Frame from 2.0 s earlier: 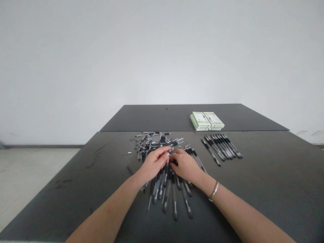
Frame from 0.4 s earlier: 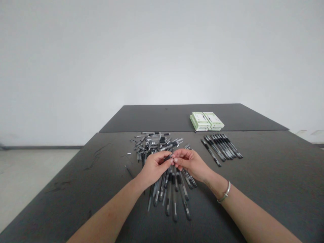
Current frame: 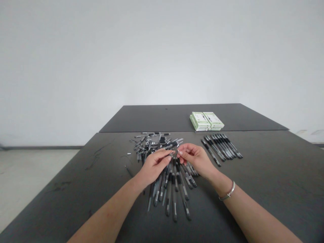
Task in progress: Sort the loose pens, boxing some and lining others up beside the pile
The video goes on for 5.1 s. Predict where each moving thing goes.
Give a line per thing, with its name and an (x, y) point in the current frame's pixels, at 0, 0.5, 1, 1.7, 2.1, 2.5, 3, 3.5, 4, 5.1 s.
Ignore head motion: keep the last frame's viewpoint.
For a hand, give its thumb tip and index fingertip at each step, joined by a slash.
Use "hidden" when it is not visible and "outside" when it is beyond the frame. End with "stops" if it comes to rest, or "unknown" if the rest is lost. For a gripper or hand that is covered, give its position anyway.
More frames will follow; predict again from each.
silver pen tip: (178, 152) (179, 153) (178, 155) (176, 157) (175, 157) (176, 158) (176, 158) (175, 159) (176, 158) (178, 158)
left hand: (171, 157)/(177, 154) (171, 158)/(178, 154) (172, 159)/(178, 155) (171, 159)/(177, 156) (172, 160)/(178, 158) (171, 160)/(176, 159) (172, 161)/(177, 159) (172, 161)/(177, 160) (172, 160)/(176, 158) (170, 160)/(172, 158)
right hand: (178, 153)/(178, 153) (179, 155)/(179, 152) (178, 157)/(177, 156) (177, 157)/(175, 159) (176, 157)/(179, 163) (177, 160)/(176, 160) (177, 161)/(177, 160) (176, 160)/(177, 166) (176, 159)/(177, 165) (178, 158)/(181, 165)

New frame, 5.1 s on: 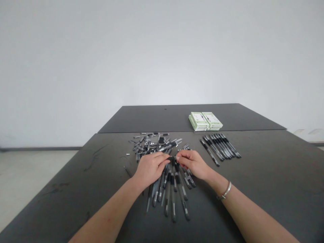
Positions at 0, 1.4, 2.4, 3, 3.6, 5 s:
black gel pen: (163, 161) (155, 148) (149, 145) (143, 142) (137, 139) (138, 139)
silver pen tip: (176, 158) (162, 135) (154, 132) (147, 130) (138, 128) (140, 128)
left hand: (168, 160)/(170, 158) (161, 148)/(162, 146) (154, 144)/(156, 141) (149, 142)/(150, 139) (140, 139)/(142, 137) (141, 140)/(143, 137)
right hand: (176, 159)/(179, 165) (177, 172)/(173, 162) (163, 169)/(159, 164) (165, 165)/(160, 164) (159, 152)/(153, 152) (155, 146)/(154, 147)

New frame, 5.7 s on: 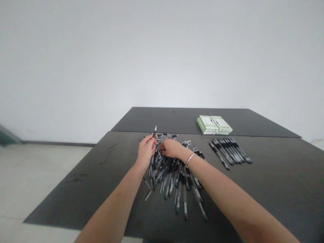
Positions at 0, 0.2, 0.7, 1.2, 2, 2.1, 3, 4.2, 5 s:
black gel pen: (153, 138) (154, 139) (155, 139) (165, 142) (197, 146) (199, 144) (199, 147) (202, 146) (218, 148)
silver pen tip: (156, 128) (156, 128) (156, 129) (166, 132) hidden hidden hidden hidden hidden
clear pen cap: hidden hidden (162, 152) (174, 154) (187, 154) (191, 150) (190, 152) (190, 151) (204, 139)
left hand: (157, 139)/(158, 136) (157, 139)/(158, 137) (157, 139)/(159, 137) (166, 142)/(167, 140) (182, 153)/(181, 160) (180, 151)/(180, 162) (181, 158)/(185, 155) (181, 157)/(187, 154) (177, 159)/(183, 159)
right hand: (164, 152)/(161, 150) (163, 152)/(159, 150) (164, 153)/(161, 154) (174, 155)/(174, 154) (186, 154)/(185, 156) (190, 150)/(189, 151) (192, 151)/(190, 150) (189, 152)/(187, 153) (204, 142)/(203, 146)

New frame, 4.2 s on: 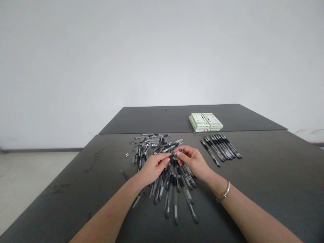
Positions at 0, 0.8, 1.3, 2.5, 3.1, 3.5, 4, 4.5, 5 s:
black gel pen: (167, 157) (201, 150) (208, 150) (210, 149) (213, 153) stops
clear pen barrel with black grip: hidden hidden (200, 164) (200, 164) (200, 164) (199, 163) (177, 160) (169, 152) (153, 141)
clear pen cap: (178, 153) (194, 138) (201, 142) (203, 141) hidden hidden hidden hidden hidden
left hand: (169, 159)/(176, 155) (166, 161)/(172, 160) (166, 161)/(173, 162) (165, 160)/(172, 161) (165, 160)/(171, 161) (165, 158)/(172, 159) (171, 158)/(175, 159) (171, 157)/(170, 160) (157, 144)/(156, 148)
right hand: (176, 153)/(175, 154) (194, 141)/(194, 145) (205, 147)/(206, 148) (204, 145)/(205, 144) (195, 151)/(197, 155) (195, 150)/(200, 157) (183, 146)/(184, 150) (188, 142)/(188, 146) (176, 161)/(171, 160)

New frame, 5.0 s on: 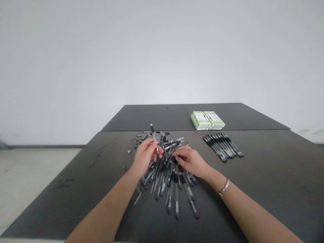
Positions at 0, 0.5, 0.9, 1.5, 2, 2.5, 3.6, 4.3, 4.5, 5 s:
clear pen barrel with black grip: (154, 138) (156, 138) (155, 138) (154, 139) (154, 139) (164, 144) (169, 148) stops
thin ink refill: hidden hidden hidden hidden (164, 154) (184, 141) (200, 138) (199, 137) (212, 132) (209, 133)
left hand: (159, 141)/(158, 145) (160, 142)/(159, 145) (160, 142)/(159, 145) (159, 142)/(157, 145) (158, 141)/(158, 145) (167, 147)/(166, 151) (173, 158)/(171, 159) stops
right hand: (177, 158)/(172, 157) (171, 165)/(165, 163) (170, 163)/(163, 160) (162, 163)/(160, 163) (166, 161)/(165, 162) (180, 141)/(178, 147) (194, 139)/(191, 138) (198, 137)/(191, 136) (208, 133)/(199, 136) (207, 132)/(199, 136)

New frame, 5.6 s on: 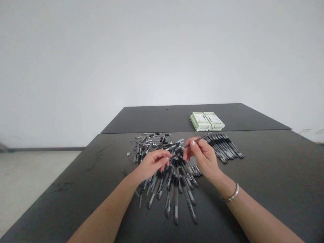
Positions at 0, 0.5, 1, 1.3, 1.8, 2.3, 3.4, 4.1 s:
thin ink refill: (196, 140) (178, 144) hidden hidden hidden hidden hidden hidden
silver pen tip: hidden hidden hidden hidden (178, 142) (184, 142) (188, 145) (185, 149)
left hand: (171, 159)/(171, 158) (169, 156)/(170, 156) (166, 152)/(166, 153) (166, 152)/(166, 153) (166, 153)/(166, 153) (168, 155)/(167, 155) stops
right hand: (192, 142)/(187, 145) (187, 142)/(181, 142) (187, 144)/(182, 143) (182, 146)/(179, 147) (181, 146)/(179, 147) (185, 141)/(183, 140) (187, 147)/(186, 144) (184, 150)/(182, 148)

